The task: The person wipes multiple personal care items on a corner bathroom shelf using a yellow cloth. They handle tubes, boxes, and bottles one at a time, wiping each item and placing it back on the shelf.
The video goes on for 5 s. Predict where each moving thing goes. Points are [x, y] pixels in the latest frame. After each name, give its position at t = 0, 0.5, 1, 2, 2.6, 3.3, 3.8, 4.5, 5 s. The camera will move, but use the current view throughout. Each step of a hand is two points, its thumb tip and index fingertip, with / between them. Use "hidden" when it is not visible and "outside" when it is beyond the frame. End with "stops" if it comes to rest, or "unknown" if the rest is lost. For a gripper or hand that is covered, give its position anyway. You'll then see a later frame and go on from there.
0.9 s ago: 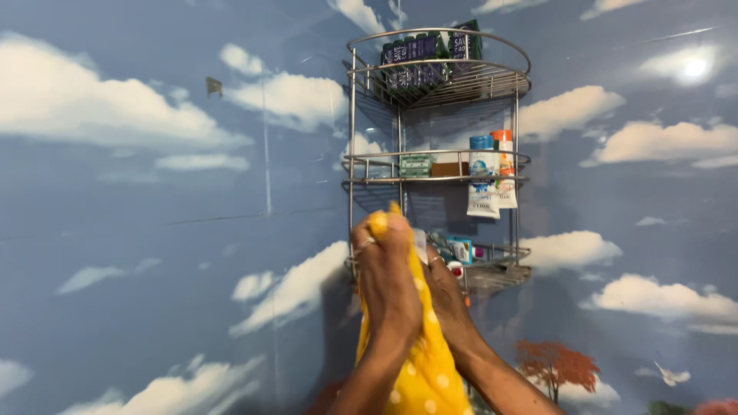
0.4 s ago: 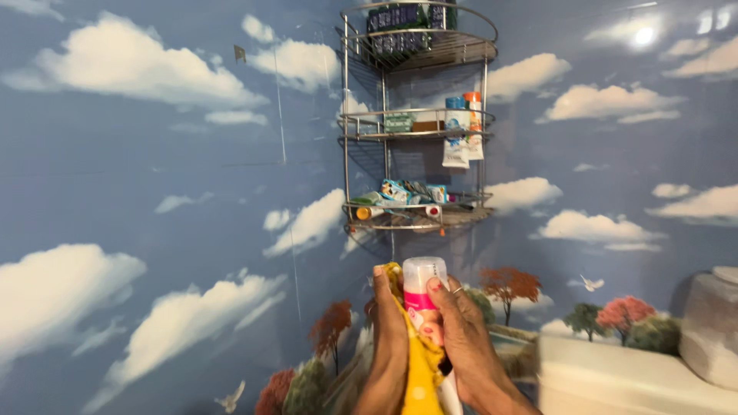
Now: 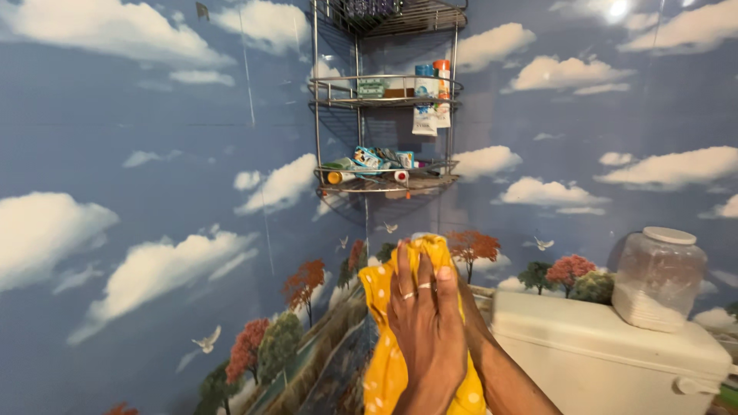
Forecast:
yellow polka-dot cloth: [386, 346] outside outside outside outside outside outside outside [557, 411]
white and pink face wash tube: [454, 286] [577, 345] outside outside outside outside outside [524, 386] [541, 358]
left hand: [444, 274]/[422, 251] [599, 325]/[538, 303] outside [398, 410]/outside [356, 402]/[372, 403] [433, 363]/[419, 353] [465, 351]/[467, 345] [473, 338]/[488, 345] outside/[512, 369]
right hand: [429, 274]/[416, 258] [611, 295]/[592, 336] [613, 328]/[595, 339] [503, 357]/[459, 361] outside/[397, 388] [435, 409]/[424, 397] [474, 400]/[455, 379] [528, 366]/[516, 330] [556, 351]/[543, 333]

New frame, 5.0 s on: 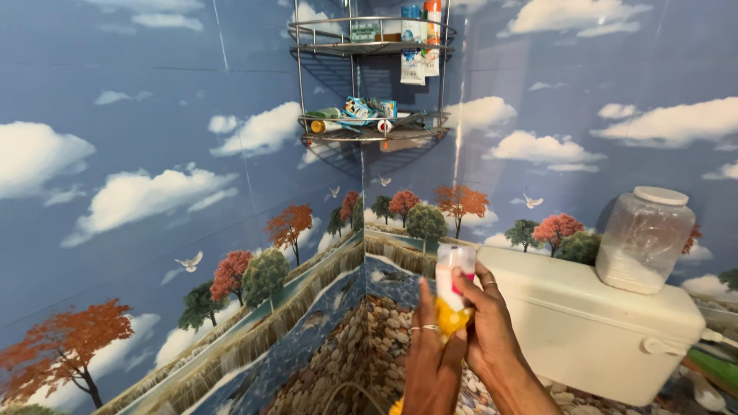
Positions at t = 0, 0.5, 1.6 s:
yellow polka-dot cloth: [450, 323] [405, 370] [316, 392]
white and pink face wash tube: [452, 282] [444, 340] [366, 303]
left hand: [454, 336]/[421, 289] [437, 351]/[442, 346] [358, 324]/[341, 318]
right hand: [461, 275]/[462, 263] [425, 281]/[414, 256] [395, 226]/[396, 230]

